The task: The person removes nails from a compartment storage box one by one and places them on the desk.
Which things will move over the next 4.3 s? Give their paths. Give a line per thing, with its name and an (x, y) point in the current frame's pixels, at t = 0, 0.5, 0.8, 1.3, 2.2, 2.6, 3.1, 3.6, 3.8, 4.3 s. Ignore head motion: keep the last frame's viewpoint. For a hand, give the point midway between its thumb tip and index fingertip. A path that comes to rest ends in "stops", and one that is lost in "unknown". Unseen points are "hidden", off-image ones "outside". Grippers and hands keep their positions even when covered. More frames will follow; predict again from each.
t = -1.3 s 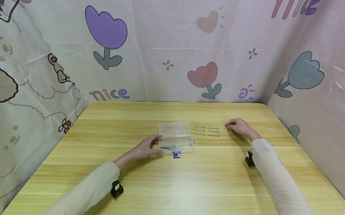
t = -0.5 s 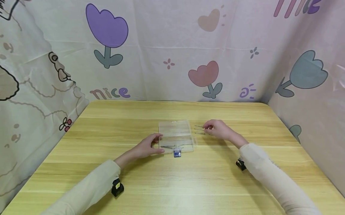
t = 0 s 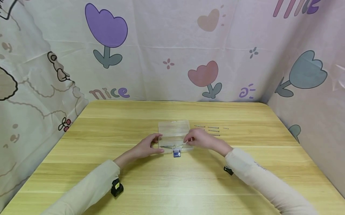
right hand: (183, 144) (177, 148) (177, 149) (177, 148) (177, 149) (178, 148) stops

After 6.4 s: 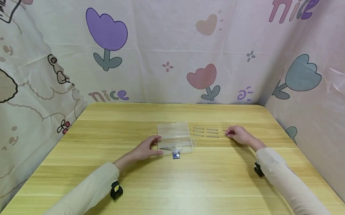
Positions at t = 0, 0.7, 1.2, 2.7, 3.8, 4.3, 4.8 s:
right hand: (225, 137) (224, 135) (223, 134) (181, 147) (174, 149) stops

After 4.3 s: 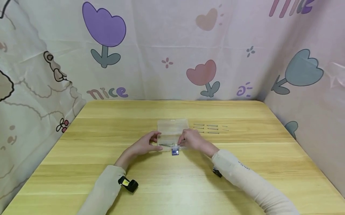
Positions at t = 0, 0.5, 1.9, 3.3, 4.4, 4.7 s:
short silver nail: hidden (180, 145) (225, 131) (227, 135) stops
right hand: (175, 147) (176, 147) (224, 132) (225, 136) (221, 133) (204, 137)

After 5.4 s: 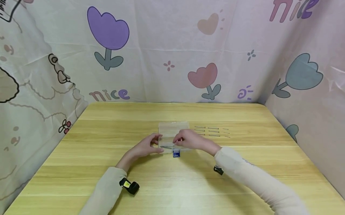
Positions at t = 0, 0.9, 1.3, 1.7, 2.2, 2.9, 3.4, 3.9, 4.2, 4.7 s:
long silver nail: (168, 147) (168, 147) (166, 147) (166, 147) (166, 148) (168, 148) (173, 140) (183, 130) (194, 126) (214, 122)
right hand: (171, 145) (166, 148) (165, 149) (165, 150) (165, 150) (166, 150) (170, 142) (180, 132) (190, 128) (213, 124)

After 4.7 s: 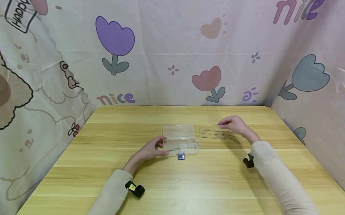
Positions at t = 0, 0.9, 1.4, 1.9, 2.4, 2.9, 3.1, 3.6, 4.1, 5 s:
long silver nail: (218, 125) (241, 131) stops
right hand: (217, 127) (242, 133) (244, 135) (242, 134) (242, 134) (242, 134) (242, 130) (216, 129) (191, 141) (165, 153)

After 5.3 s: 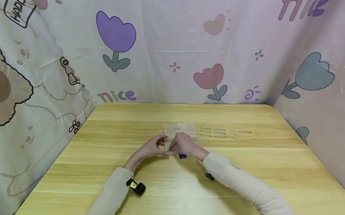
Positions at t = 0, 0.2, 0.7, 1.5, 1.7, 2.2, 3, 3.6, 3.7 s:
long silver nail: (171, 150) (171, 150) (171, 150) (178, 137) (185, 135) (209, 132) (242, 133) (245, 136) (244, 136)
right hand: (166, 151) (166, 151) (166, 153) (174, 138) (181, 136) (208, 134) (240, 135) (244, 138) (244, 138)

